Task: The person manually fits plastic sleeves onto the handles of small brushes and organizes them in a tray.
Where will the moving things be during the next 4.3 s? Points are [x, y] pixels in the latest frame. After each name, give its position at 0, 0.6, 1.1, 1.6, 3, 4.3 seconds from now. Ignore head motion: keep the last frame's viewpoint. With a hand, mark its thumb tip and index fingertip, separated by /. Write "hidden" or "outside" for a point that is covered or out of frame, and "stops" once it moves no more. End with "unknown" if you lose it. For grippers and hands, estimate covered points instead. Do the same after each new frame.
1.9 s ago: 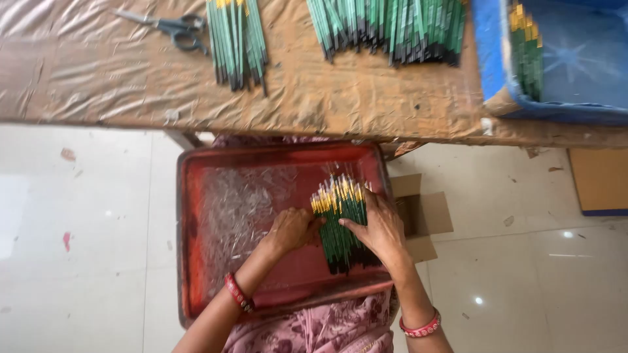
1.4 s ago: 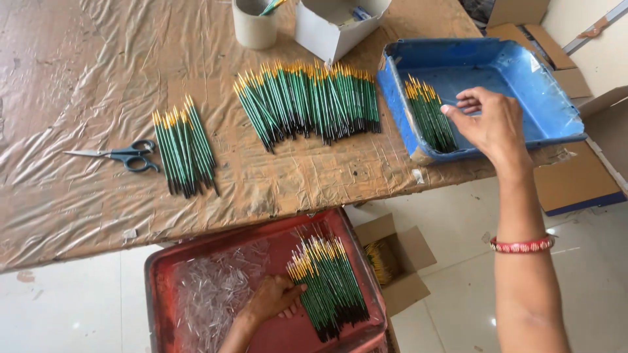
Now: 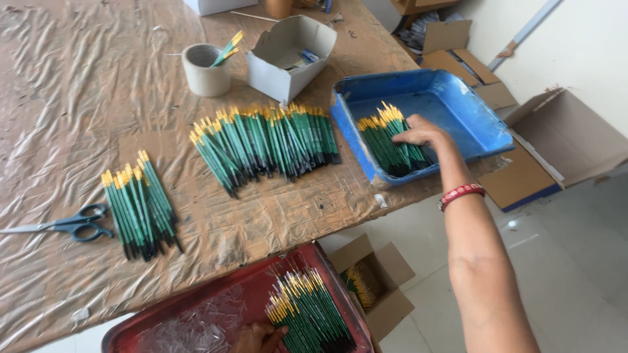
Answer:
bundle of green brushes with yellow tips: [402, 135] [371, 127] [351, 113] [297, 178] [276, 188] outside
right hand: [392, 140]/[403, 135] [371, 142]/[377, 126] [332, 116]/[345, 93] [273, 174]/[282, 156] [248, 206]/[254, 200] outside

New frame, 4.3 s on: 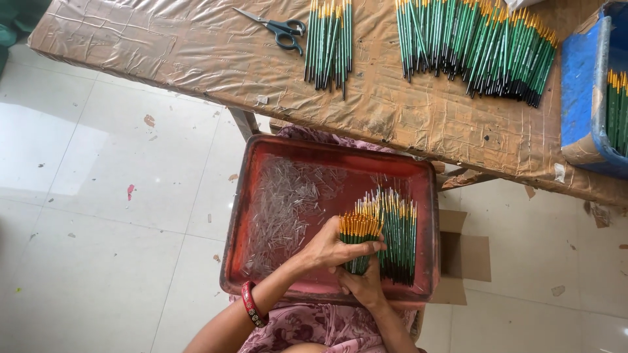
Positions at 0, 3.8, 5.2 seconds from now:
bundle of green brushes with yellow tips: [359, 245] [335, 238] [371, 246]
left hand: [374, 247]/[378, 238] [575, 28]/outside [379, 251]/[378, 234]

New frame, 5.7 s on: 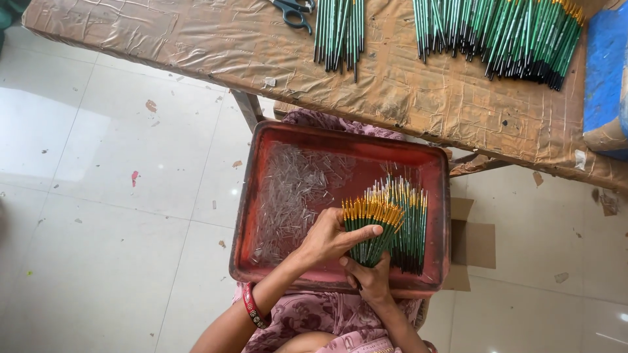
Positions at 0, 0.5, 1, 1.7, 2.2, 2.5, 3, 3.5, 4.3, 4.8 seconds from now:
bundle of green brushes with yellow tips: [371, 233] [378, 236] [403, 226] [422, 243] [414, 264] [421, 243] [421, 237] [413, 238] [408, 230] [407, 229]
pile of clear plastic sleeves: [294, 194] [294, 194] [294, 194] [294, 194] [294, 194] [294, 194] [294, 194] [292, 189] [300, 209] [302, 203]
left hand: [378, 230]/[368, 230] [382, 235]/[379, 230] [340, 208]/[358, 204] [336, 199]/[378, 200] [340, 203]/[386, 212] [365, 218]/[383, 220] [366, 285]/[367, 276] [348, 176]/[360, 168] [291, 192]/[296, 189] [329, 200]/[322, 191]
right hand: [342, 258]/[350, 255] [346, 256]/[352, 255] [371, 237]/[374, 236] [381, 239]/[384, 242] [370, 246]/[379, 248] [379, 241]/[383, 242] [387, 237]/[390, 239] [382, 233]/[382, 239] [377, 230]/[380, 234] [376, 232]/[378, 234]

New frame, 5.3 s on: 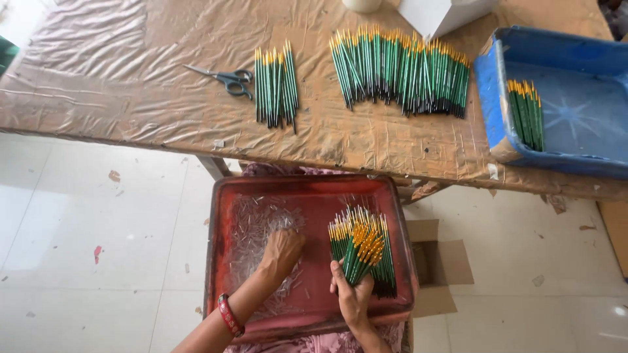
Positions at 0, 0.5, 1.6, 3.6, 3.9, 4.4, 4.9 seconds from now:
bundle of green brushes with yellow tips: [360, 255] [354, 252] [348, 255] hidden [337, 253] [357, 247] [366, 253]
left hand: [289, 244]/[292, 245] [286, 247]/[291, 245] [304, 253]/[309, 246] outside outside [314, 171]/[324, 166] [331, 305]/[332, 303]

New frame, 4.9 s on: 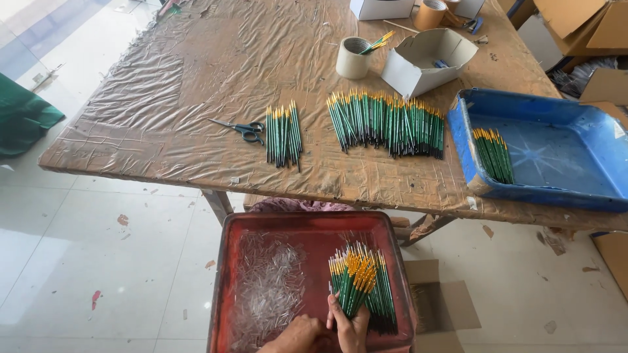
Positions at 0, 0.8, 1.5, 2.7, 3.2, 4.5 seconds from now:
bundle of green brushes with yellow tips: [356, 284] [367, 290] [373, 305] [367, 294] [367, 302] [352, 301]
left hand: [325, 342]/[327, 341] [318, 289]/[320, 280] [314, 249]/[325, 249] [315, 265]/[321, 262] [319, 261]/[327, 263] [317, 265]/[321, 264]
right hand: [331, 297]/[333, 300] [341, 301]/[338, 297] [338, 313]/[342, 309] [337, 306]/[342, 303] [335, 310]/[340, 312] [333, 309]/[338, 316]

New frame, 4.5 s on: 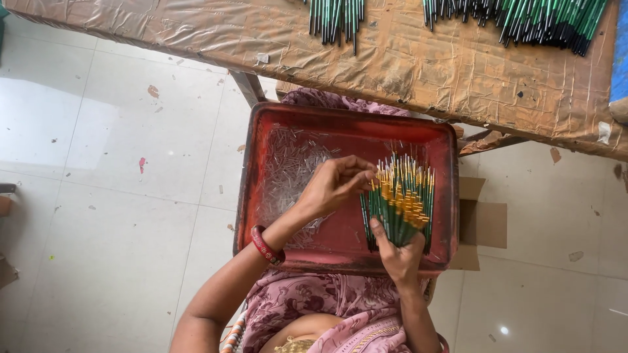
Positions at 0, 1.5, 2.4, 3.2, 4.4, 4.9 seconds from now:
bundle of green brushes with yellow tips: [403, 218] [386, 206] [384, 210] [430, 221] [422, 221] [421, 225]
left hand: [369, 174]/[374, 172] [350, 176]/[345, 174] [332, 187]/[338, 184] [366, 190]/[377, 183] [366, 187]/[372, 183] [370, 179]/[378, 177]
right hand: [378, 222]/[383, 230] [385, 213]/[391, 223] [366, 228]/[363, 233] [385, 226]/[393, 221] [383, 226]/[386, 220] [379, 229]/[381, 225]

